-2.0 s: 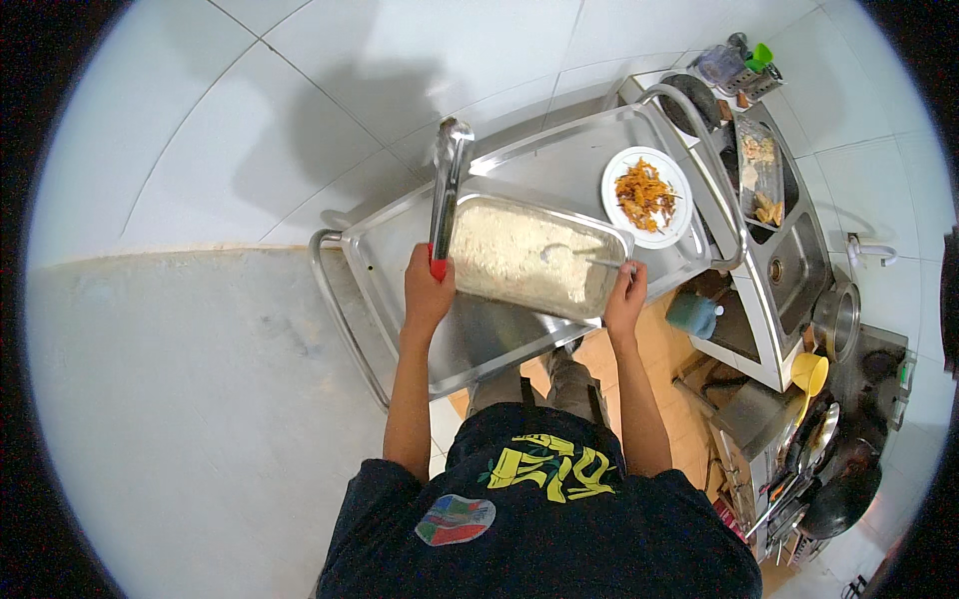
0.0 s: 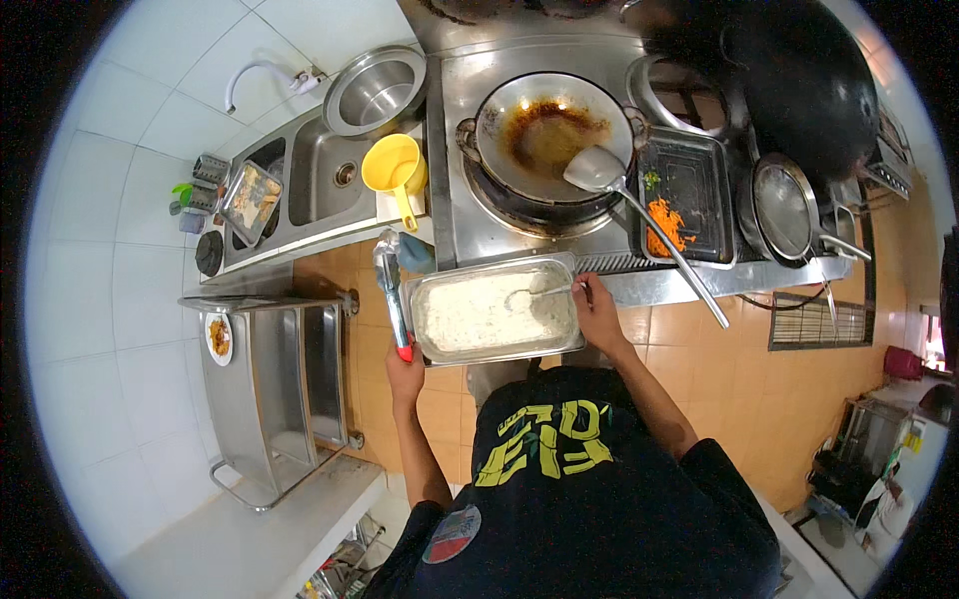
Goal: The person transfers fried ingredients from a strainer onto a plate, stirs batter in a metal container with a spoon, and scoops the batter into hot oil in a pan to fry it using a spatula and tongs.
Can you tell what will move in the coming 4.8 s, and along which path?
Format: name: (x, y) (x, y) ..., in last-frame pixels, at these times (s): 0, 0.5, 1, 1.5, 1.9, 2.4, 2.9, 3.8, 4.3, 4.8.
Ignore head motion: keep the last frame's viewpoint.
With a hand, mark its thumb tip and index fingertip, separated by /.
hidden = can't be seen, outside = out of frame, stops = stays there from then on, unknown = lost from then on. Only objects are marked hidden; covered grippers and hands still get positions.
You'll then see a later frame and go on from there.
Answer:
rectangular metal batter container: (494, 311) (493, 304) (494, 296) (500, 294) stops
metal tongs with red grip: (394, 301) (394, 296) (399, 289) (406, 282) (405, 278) (407, 275) (403, 277) stops
metal spoon: (545, 292) (543, 285) (538, 277) (545, 281) (502, 289) (482, 288) (510, 283) (528, 257) (514, 305) (502, 306)
left hand: (415, 347)/(413, 344) (418, 337)/(415, 333) (425, 331)/(421, 328) (428, 330)/(422, 323) (428, 329)/(422, 321) (431, 326)/(425, 320) stops
right hand: (573, 287)/(575, 283) (574, 275)/(576, 277) (567, 271)/(572, 265) (578, 279)/(575, 272) (520, 290)/(519, 290) (488, 278)/(489, 279) (534, 271)/(535, 291) (572, 261)/(566, 254) (538, 305)/(532, 300) (510, 294)/(517, 300)

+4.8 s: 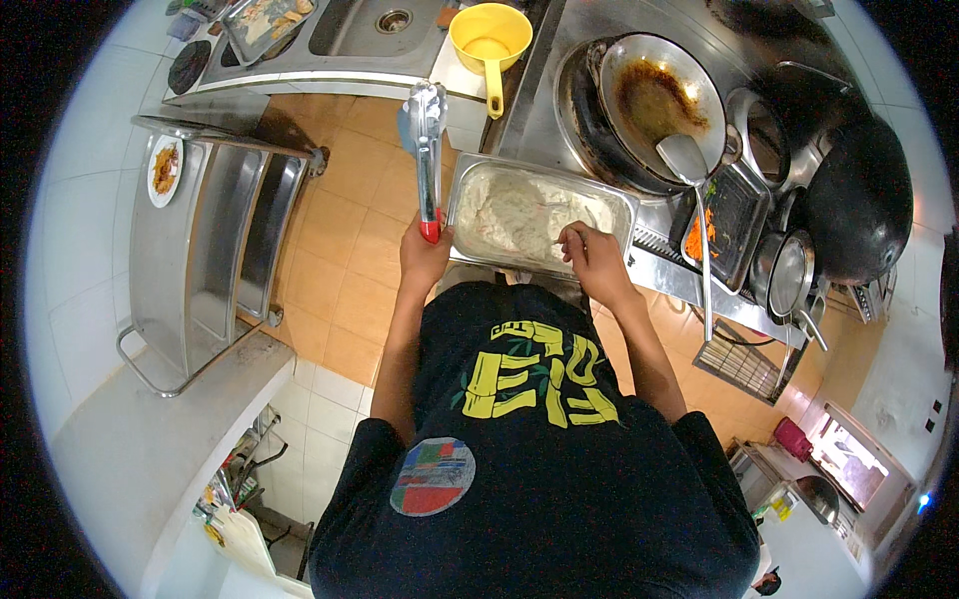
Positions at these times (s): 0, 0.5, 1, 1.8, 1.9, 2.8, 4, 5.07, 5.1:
metal spoon: (551, 241) (517, 209) (578, 267) (581, 222) (587, 229) (599, 264) (534, 213) (605, 232) (610, 238)
right hand: (568, 234)/(566, 241) (534, 230)/(518, 212) (609, 296)/(601, 285) (615, 247)/(592, 235) (622, 252)/(598, 243) (625, 290)/(618, 277) (558, 208)/(549, 208) (628, 257)/(616, 249) (634, 254)/(623, 246)

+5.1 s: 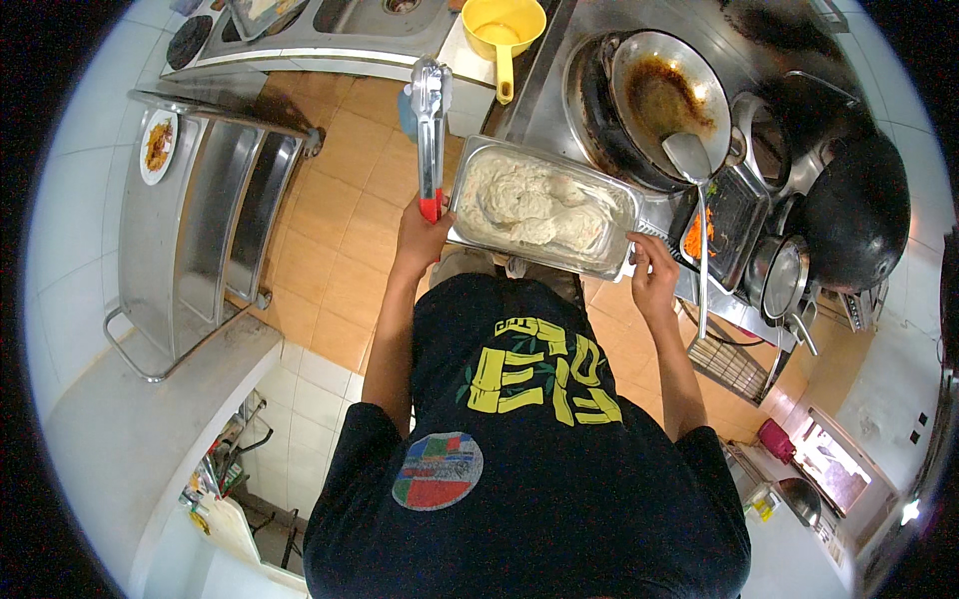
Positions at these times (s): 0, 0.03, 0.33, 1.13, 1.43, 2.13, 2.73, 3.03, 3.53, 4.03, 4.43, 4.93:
metal spoon: (610, 225) (614, 231) (548, 217) (581, 199) (535, 220) (550, 187) (603, 243) (525, 207) (573, 221) (589, 222) (558, 209) (612, 219)
right hand: (632, 251)/(620, 243) (637, 248)/(627, 240) (566, 204)/(554, 207) (600, 206)/(591, 200) (561, 219)/(552, 216) (562, 189)/(551, 186) (631, 252)/(621, 250) (542, 200)/(530, 203) (599, 233)/(586, 217) (615, 228)/(605, 222) (581, 206)/(566, 207) (637, 229)/(628, 225)

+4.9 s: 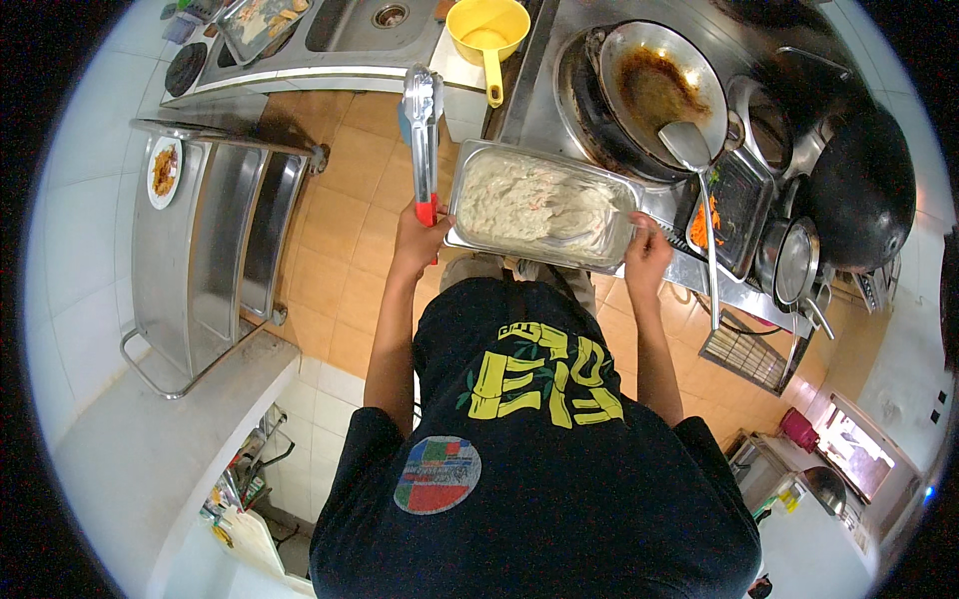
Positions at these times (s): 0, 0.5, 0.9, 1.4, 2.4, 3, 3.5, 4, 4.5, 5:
metal tongs with red grip: (424, 147) (424, 144) (427, 142) (428, 143) (421, 144) (419, 147) (420, 147) (445, 138) (434, 143) (429, 150)
metal spoon: (614, 214) (602, 214) (541, 213) (558, 223) (610, 255) (632, 235) (561, 235) (591, 226) (579, 233) (611, 228)
right hand: (640, 223)/(631, 220) (634, 213)/(619, 211) (554, 202)/(544, 206) (579, 225)/(570, 223) (647, 285)/(632, 268) (654, 252)/(643, 251) (590, 233)/(575, 233) (625, 228)/(609, 227) (599, 236)/(592, 234) (631, 254)/(626, 235)

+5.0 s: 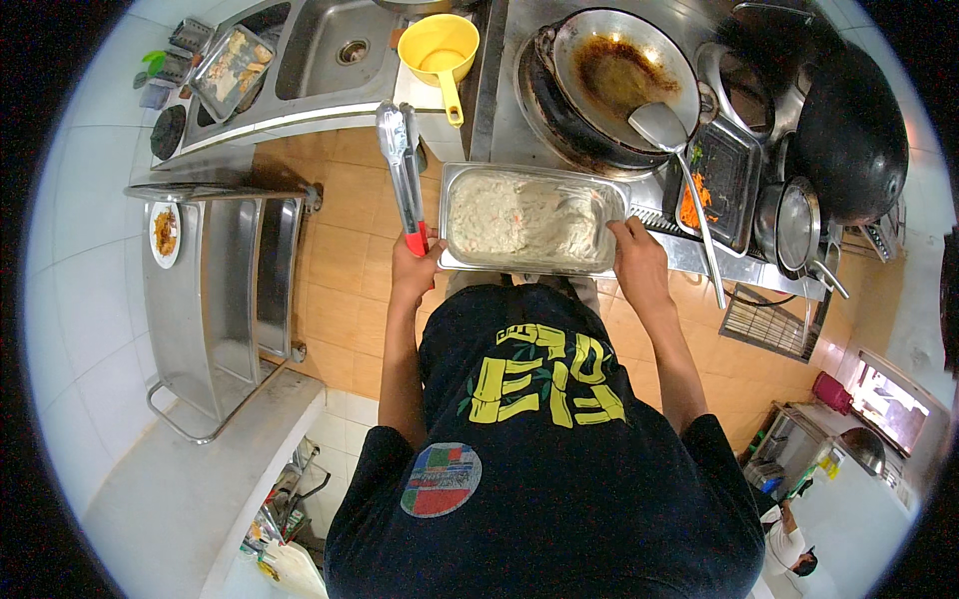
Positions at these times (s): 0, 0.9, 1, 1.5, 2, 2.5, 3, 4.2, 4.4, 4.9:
metal tongs with red grip: (405, 180) (412, 171) (410, 172) (403, 175) (410, 171) (409, 170) (407, 169) (377, 180) (388, 183) (399, 179)
metal spoon: (593, 225) (550, 245) (555, 243) (591, 236) (593, 238) (554, 240) (587, 228) (573, 236) (564, 253) (592, 230)
left hand: (444, 241)/(433, 232) (446, 243)/(435, 232) (446, 243)/(435, 232) (440, 236)/(434, 227) (445, 240)/(434, 227) (446, 240)/(434, 225) (441, 239)/(430, 223) (425, 244)/(410, 227) (431, 246)/(416, 229) (439, 241)/(426, 226)
right hand: (618, 248)/(610, 230) (572, 251)/(567, 245) (580, 249)/(574, 242) (613, 242)/(606, 237) (616, 246)/(613, 237) (578, 246)/(573, 240) (619, 233)/(609, 226) (594, 241)/(587, 233) (587, 255)/(582, 248) (621, 239)/(611, 236)

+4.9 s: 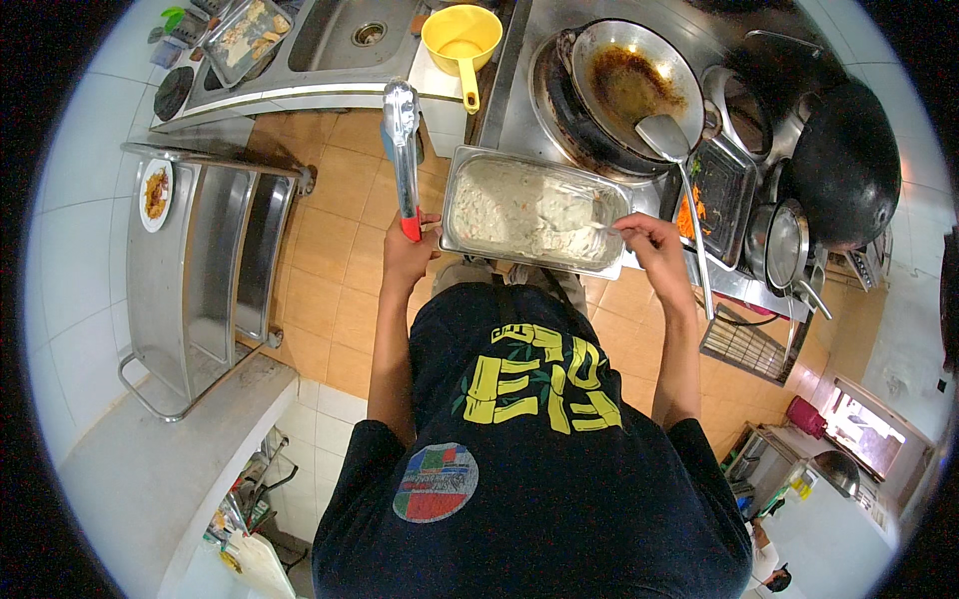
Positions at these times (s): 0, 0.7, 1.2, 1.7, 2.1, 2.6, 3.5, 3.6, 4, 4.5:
metal tongs with red grip: (405, 160) (406, 142) (438, 162) (433, 189) (468, 187) (484, 186) (474, 184) (470, 189) (460, 207) (462, 205)
metal spoon: (596, 226) (586, 229) (579, 241) (593, 226) (589, 224) (594, 225) (658, 147) (672, 117) (644, 105) (632, 113)
left hand: (438, 226)/(426, 210) (425, 210)/(413, 208) (467, 230)/(454, 231) (480, 251)/(463, 248) (508, 248)/(486, 259) (500, 237)/(498, 255) (490, 236)/(493, 252) (488, 241)/(490, 258) (479, 255)/(481, 270) (481, 255)/(484, 267)
right hand: (624, 236)/(614, 233) (608, 240)/(603, 232) (602, 249)/(595, 242) (618, 232)/(610, 226) (615, 229)/(607, 222) (619, 231)/(611, 227) (693, 166)/(681, 157) (705, 138)/(693, 131) (665, 122)/(660, 112) (642, 142)/(649, 125)

